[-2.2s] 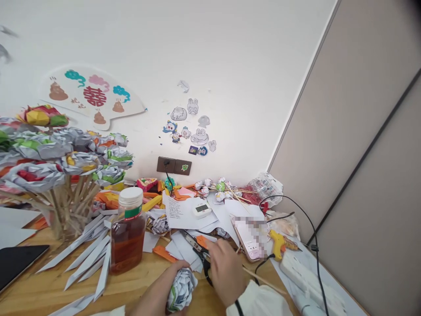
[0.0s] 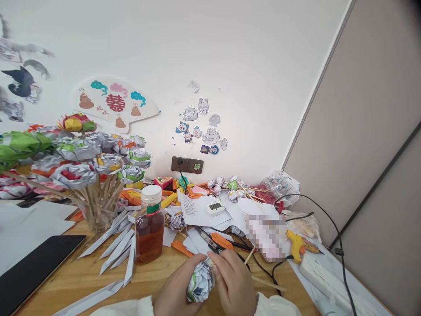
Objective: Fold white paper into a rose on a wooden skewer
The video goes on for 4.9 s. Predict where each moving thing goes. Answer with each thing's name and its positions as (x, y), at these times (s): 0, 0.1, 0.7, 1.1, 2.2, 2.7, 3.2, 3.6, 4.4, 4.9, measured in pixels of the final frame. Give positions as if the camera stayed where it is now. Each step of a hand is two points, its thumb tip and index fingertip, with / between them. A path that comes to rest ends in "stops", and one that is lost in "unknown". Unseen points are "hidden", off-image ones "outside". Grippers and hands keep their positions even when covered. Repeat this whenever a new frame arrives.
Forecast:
white and green paper rose: (201, 280) (200, 281) (184, 269) (183, 277) hidden hidden (185, 273) (182, 268) (185, 276) (185, 276)
long wooden skewer: (248, 276) (247, 276) (223, 255) (227, 273) (225, 263) (225, 263) (225, 263) (237, 265) (221, 267) (221, 271)
left hand: (195, 294)/(208, 258) (194, 293)/(206, 258) (183, 279)/(194, 250) (176, 287)/(191, 255) unknown
right hand: (217, 267)/(208, 254) (216, 268)/(208, 254) (197, 254)/(191, 256) (202, 263)/(193, 256) (253, 226)/(258, 223) (254, 227)/(261, 219) (253, 226)/(260, 216) (205, 254)/(202, 260) (198, 259)/(192, 260) (200, 259)/(194, 261)

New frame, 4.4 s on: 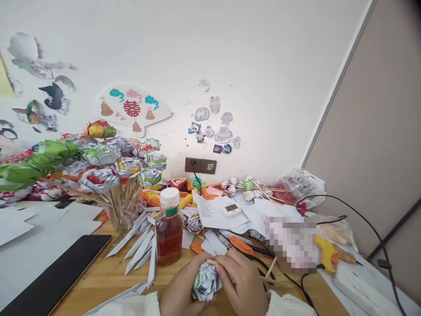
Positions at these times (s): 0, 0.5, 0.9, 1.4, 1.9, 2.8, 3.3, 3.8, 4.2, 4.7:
long wooden skewer: (242, 272) (243, 276) (243, 278) (243, 280) (251, 277) (250, 279) (251, 278) (251, 280) (253, 283) (254, 283)
left hand: (206, 294)/(213, 257) (207, 292)/(213, 258) (205, 293)/(210, 258) (206, 297)/(211, 263) (208, 293)/(210, 261) (205, 294)/(211, 261) (206, 294)/(211, 261) (205, 296)/(211, 261) (204, 301)/(213, 263) (209, 302)/(215, 266)
right hand: (220, 265)/(213, 264) (221, 264)/(215, 265) (221, 264)/(216, 268) (219, 264)/(220, 273) (221, 266)/(219, 266) stops

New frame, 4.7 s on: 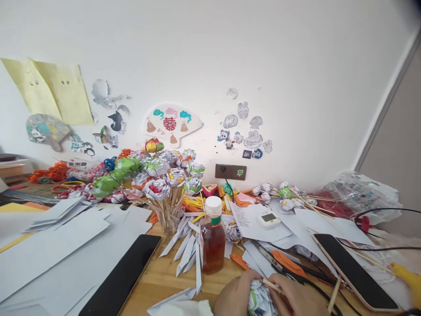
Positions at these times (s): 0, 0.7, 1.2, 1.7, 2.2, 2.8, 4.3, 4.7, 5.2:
white and green paper rose: (261, 299) (259, 303) (260, 307) (261, 307) (261, 314) (256, 308) (256, 303) (260, 314) outside
long wooden skewer: (313, 309) (311, 307) (304, 299) (312, 301) (312, 308) (308, 307) (291, 297) (304, 292) (314, 307)
left hand: outside/(259, 279) outside/(263, 281) outside/(266, 289) outside/(265, 286) outside/(269, 294) outside/(264, 286) outside/(266, 283) stops

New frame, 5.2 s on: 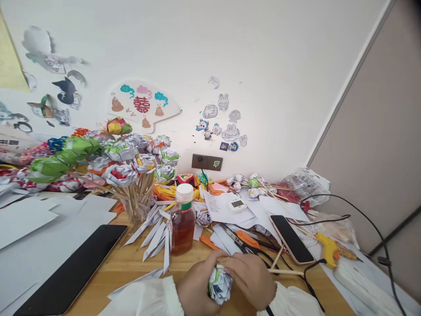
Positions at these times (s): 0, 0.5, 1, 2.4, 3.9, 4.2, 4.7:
white and green paper rose: (220, 284) (221, 288) (220, 285) (220, 281) (220, 276) (221, 278) (221, 281)
long wooden skewer: (261, 269) (261, 276) (257, 266) (252, 264) (260, 261) (261, 259) (265, 268)
left hand: (220, 301)/(229, 257) (221, 302)/(232, 261) (220, 298)/(230, 256) (220, 297)/(225, 256) (220, 290)/(230, 260) (220, 293)/(232, 260) (221, 296)/(233, 263)
right hand: (229, 267)/(224, 270) (227, 268)/(224, 273) (228, 268)/(226, 268) (233, 264)/(225, 256) (232, 261)/(227, 261) (231, 263)/(227, 261) (232, 264)/(227, 264)

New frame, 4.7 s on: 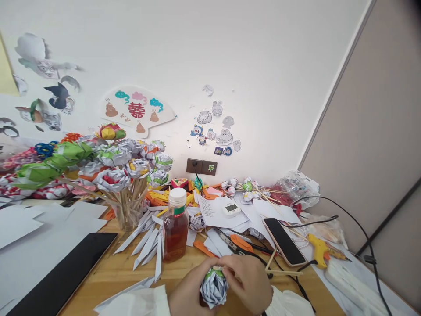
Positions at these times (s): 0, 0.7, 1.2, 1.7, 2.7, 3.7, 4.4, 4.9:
white and green paper rose: (214, 287) (214, 287) (214, 287) (214, 286) (215, 282) (209, 272) (212, 276) (211, 276)
long wooden skewer: (257, 271) (255, 272) (252, 270) (251, 271) (249, 270) (245, 273) (246, 273) (250, 270)
left hand: (214, 303)/(226, 268) (213, 304)/(227, 269) (213, 302)/(227, 269) (213, 303)/(226, 268) (211, 301)/(218, 257) (211, 289)/(213, 252) (209, 293)/(216, 258) (209, 293)/(215, 257)
right hand: (225, 269)/(220, 270) (223, 269)/(219, 268) (226, 270)/(222, 270) (225, 270)/(220, 270) (226, 268)/(217, 260) (230, 268)/(226, 263) (223, 267)/(227, 275) (223, 270)/(226, 274)

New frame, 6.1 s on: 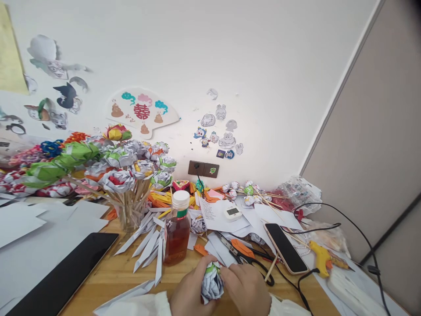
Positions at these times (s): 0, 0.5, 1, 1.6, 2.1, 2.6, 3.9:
long wooden skewer: (249, 285) (249, 284) (249, 284) (253, 283) (257, 281) stops

